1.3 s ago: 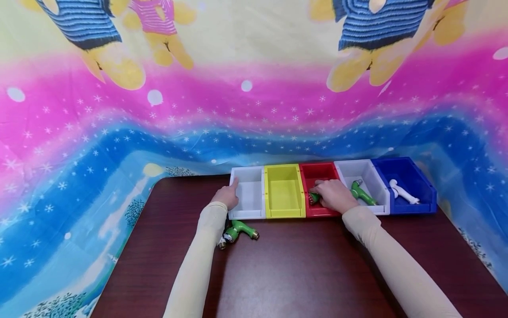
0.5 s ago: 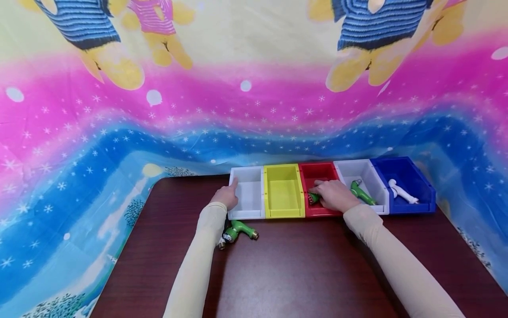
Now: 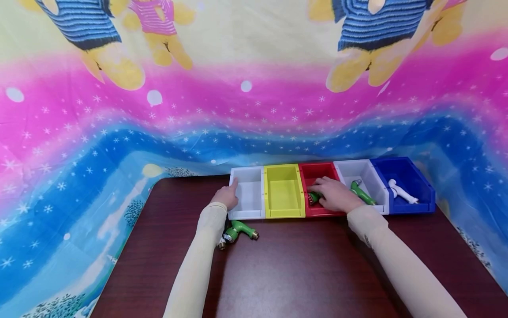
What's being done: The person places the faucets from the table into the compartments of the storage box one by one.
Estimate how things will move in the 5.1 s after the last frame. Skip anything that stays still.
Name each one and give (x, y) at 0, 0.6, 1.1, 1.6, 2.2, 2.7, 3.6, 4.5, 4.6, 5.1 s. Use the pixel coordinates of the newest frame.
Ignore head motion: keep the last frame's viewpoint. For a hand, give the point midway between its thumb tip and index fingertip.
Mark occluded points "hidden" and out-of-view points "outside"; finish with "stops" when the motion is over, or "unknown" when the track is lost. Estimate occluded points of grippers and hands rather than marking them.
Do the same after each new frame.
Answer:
green faucet: (239, 230) (239, 230) (239, 230) (239, 230) (241, 230) (245, 237) (268, 205) (285, 186) stops
left hand: (238, 187) (239, 187) (240, 186) (240, 209) (244, 232) (246, 241) (272, 208) (288, 187) stops
right hand: (316, 195) (330, 168) (333, 170) stops

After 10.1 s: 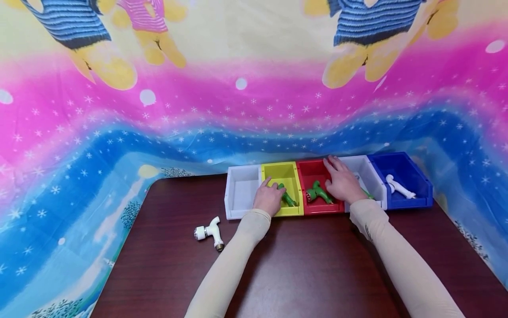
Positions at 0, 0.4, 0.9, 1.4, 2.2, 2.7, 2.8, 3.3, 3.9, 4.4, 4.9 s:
white faucet: (212, 231) (212, 231) (212, 231) (212, 231) (212, 231) (212, 231) (212, 231) (213, 230) (214, 230) (211, 220) (218, 207)
left hand: (285, 194) (285, 194) (283, 195) (289, 194) (237, 197) (212, 224) (214, 226) (217, 228) (217, 231) (214, 221) (222, 208)

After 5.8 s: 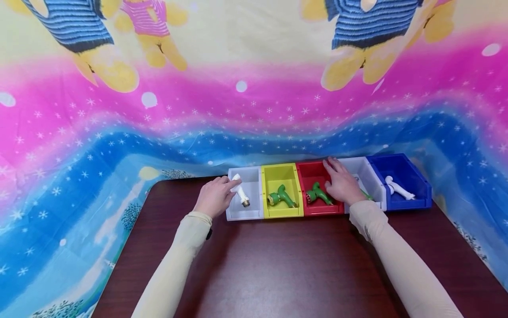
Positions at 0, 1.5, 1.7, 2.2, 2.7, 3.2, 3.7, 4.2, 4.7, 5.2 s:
white faucet: (237, 187) (248, 191) (248, 191) (249, 192) stops
left hand: (241, 188) (251, 191) (251, 191) (252, 192) stops

